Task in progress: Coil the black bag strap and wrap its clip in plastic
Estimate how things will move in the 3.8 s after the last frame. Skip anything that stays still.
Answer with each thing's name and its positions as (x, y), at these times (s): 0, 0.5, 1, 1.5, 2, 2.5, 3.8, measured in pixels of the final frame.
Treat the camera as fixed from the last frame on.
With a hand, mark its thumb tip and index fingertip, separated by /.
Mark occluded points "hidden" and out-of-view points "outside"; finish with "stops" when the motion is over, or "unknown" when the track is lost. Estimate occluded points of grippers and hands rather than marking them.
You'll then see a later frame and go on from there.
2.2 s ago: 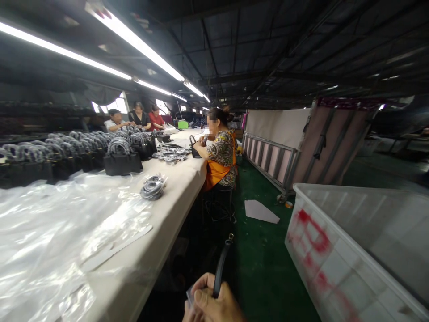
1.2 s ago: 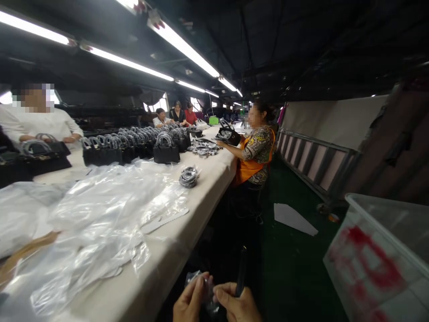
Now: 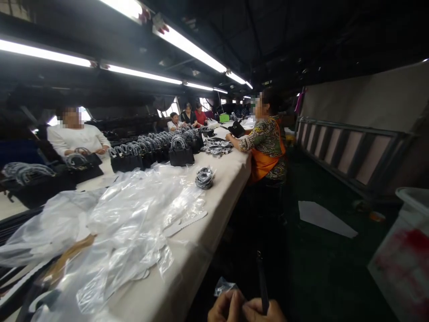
black bag strap with metal clips: (268, 289) (272, 292) (262, 301) outside outside outside (254, 321)
clear plastic sleeve: (239, 308) (247, 314) (233, 297) (221, 290) (222, 291) (222, 291) (230, 283)

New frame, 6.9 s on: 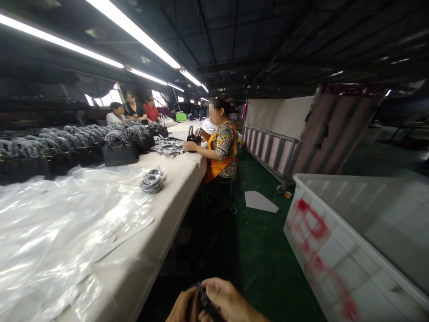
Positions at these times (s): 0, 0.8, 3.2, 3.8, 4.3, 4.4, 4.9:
black bag strap with metal clips: (209, 307) (203, 301) hidden hidden (204, 305) (206, 296) (204, 285)
clear plastic sleeve: (197, 288) (194, 287) hidden hidden (199, 302) (203, 294) (189, 284)
right hand: (209, 285)/(200, 289) (201, 313)/(204, 309) unknown

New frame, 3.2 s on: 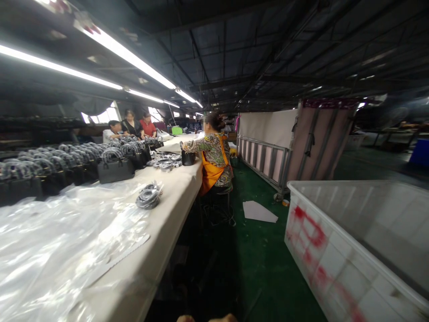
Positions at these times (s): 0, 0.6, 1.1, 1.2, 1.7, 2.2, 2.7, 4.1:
black bag strap with metal clips: hidden hidden outside (206, 317) (203, 305) (194, 252) (193, 267) (198, 219)
clear plastic sleeve: hidden hidden outside (202, 315) (187, 306) (188, 281) (200, 288) (201, 276)

